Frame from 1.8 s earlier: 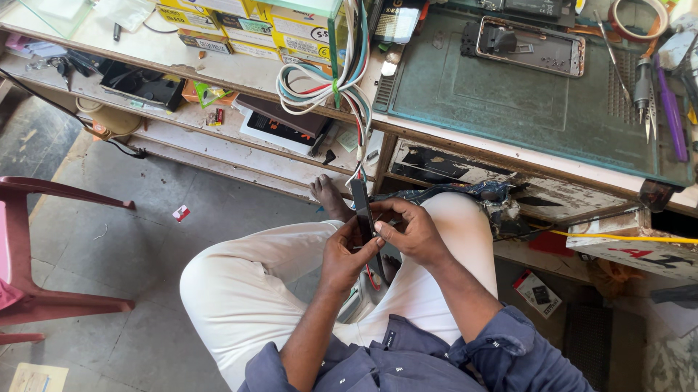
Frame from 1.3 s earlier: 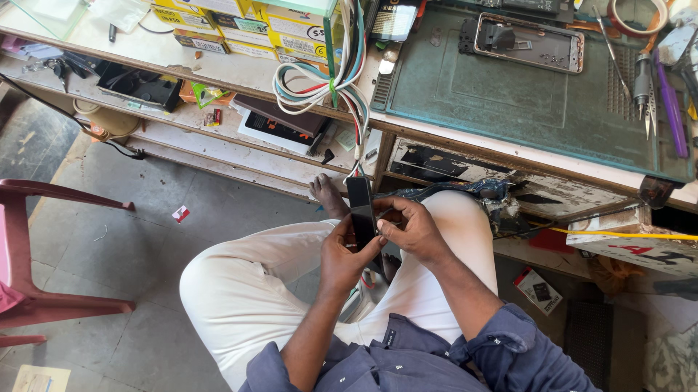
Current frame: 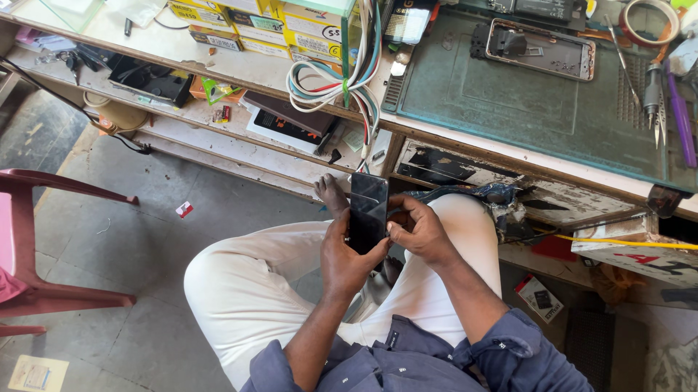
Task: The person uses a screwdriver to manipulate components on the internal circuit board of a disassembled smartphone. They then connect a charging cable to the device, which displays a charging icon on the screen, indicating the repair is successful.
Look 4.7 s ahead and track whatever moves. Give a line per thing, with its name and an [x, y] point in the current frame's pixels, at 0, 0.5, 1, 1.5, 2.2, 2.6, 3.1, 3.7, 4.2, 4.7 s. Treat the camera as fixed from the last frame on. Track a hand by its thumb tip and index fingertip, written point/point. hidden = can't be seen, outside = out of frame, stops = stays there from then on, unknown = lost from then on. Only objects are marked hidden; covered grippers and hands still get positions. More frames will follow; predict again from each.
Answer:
black smartphone: [368, 212] [369, 212] [369, 213] [369, 213] [369, 213] [369, 214] [367, 207] [372, 191] [415, 178] [459, 141]
red charging cable: [364, 161] [364, 161] [364, 161] [364, 161] [364, 161] [364, 161] [364, 161] [364, 134] [368, 214] [381, 191]
left hand: [386, 242]/[351, 209] [388, 241]/[352, 209] [388, 242]/[360, 213] [386, 243]/[351, 209] [386, 244]/[354, 209] [387, 241]/[364, 209] [387, 233]/[360, 205] [382, 211]/[360, 185] [370, 207]/[367, 179] [338, 213]/[341, 213]
right hand: [389, 226]/[384, 207] [389, 225]/[384, 206] [388, 227]/[382, 206] [389, 228]/[385, 205] [390, 229]/[385, 206] [388, 229]/[382, 206] [395, 216]/[380, 204] [401, 225]/[378, 206] [456, 202]/[407, 194] [500, 167]/[449, 154]

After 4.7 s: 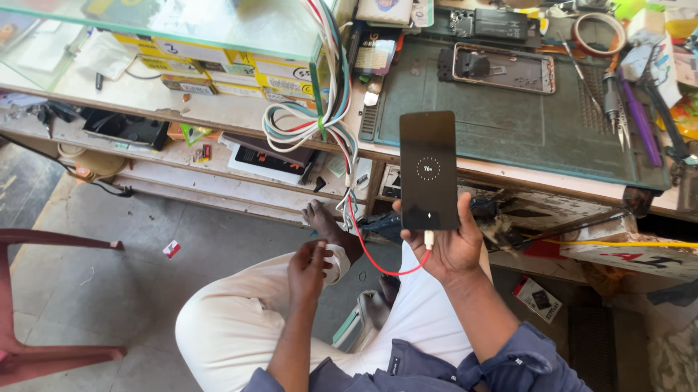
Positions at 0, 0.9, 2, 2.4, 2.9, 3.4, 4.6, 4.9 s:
black smartphone: [429, 171] [429, 183] [431, 193] [434, 195] [422, 192] [400, 227] [407, 215] [406, 214]
red charging cable: [358, 231] [360, 217] [368, 232] [369, 232] [360, 228] [345, 241] [347, 228] [347, 226]
left hand: [322, 244]/[326, 244] [365, 308]/[359, 294] [278, 377]/[269, 370] [298, 323]/[290, 312] [324, 303]/[317, 283] [338, 280]/[357, 253] [380, 291]/[363, 243] [373, 288]/[362, 244]
right hand: [469, 193]/[420, 184] [475, 205]/[419, 189] [474, 214]/[417, 205] [477, 215]/[419, 204] [464, 208]/[412, 200] [433, 237]/[392, 227] [439, 228]/[399, 219] [438, 228]/[397, 220]

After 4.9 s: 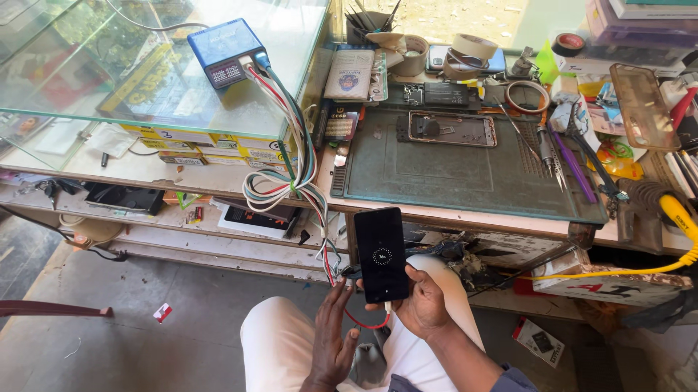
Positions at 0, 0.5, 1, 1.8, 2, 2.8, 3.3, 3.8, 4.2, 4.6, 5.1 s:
black smartphone: [382, 255] [382, 256] [382, 256] [380, 256] [380, 255] [364, 260] [357, 264] [356, 272] [355, 271] [357, 273] [357, 276]
left hand: [356, 326]/[345, 285] [353, 325]/[352, 293] [353, 323]/[355, 296] [353, 323]/[354, 294] [348, 323]/[349, 288] [383, 291]/[341, 249] [383, 296]/[345, 255] [379, 309]/[354, 263] [376, 311]/[357, 268] [375, 309]/[369, 277] [382, 311]/[365, 274]
right hand: [410, 265]/[375, 261] [411, 265]/[373, 262] [411, 266]/[376, 262] [410, 265]/[373, 262] [410, 265]/[374, 261] [397, 273]/[367, 272] [394, 283]/[361, 268] [381, 286]/[369, 275] [372, 289]/[365, 277] [372, 290]/[366, 279] [377, 288]/[374, 284]

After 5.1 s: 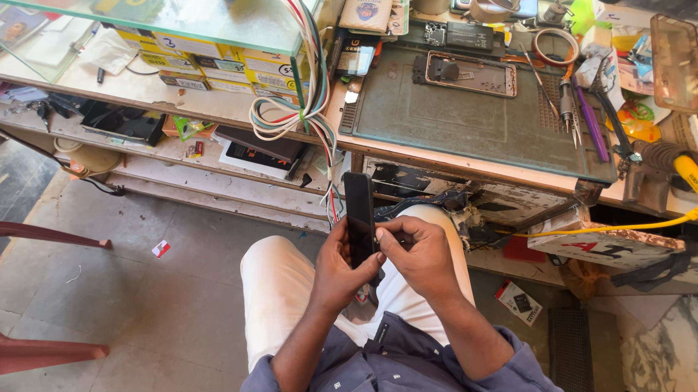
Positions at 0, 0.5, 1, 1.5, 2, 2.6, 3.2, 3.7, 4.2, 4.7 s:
left hand: [383, 255]/[368, 219] [384, 262]/[350, 209] [385, 259]/[339, 207] [384, 260]/[336, 207] [382, 261]/[338, 207] [382, 262]/[337, 207] [381, 262]/[354, 209] [381, 262]/[360, 215] [383, 266]/[370, 223] [386, 266]/[358, 213]

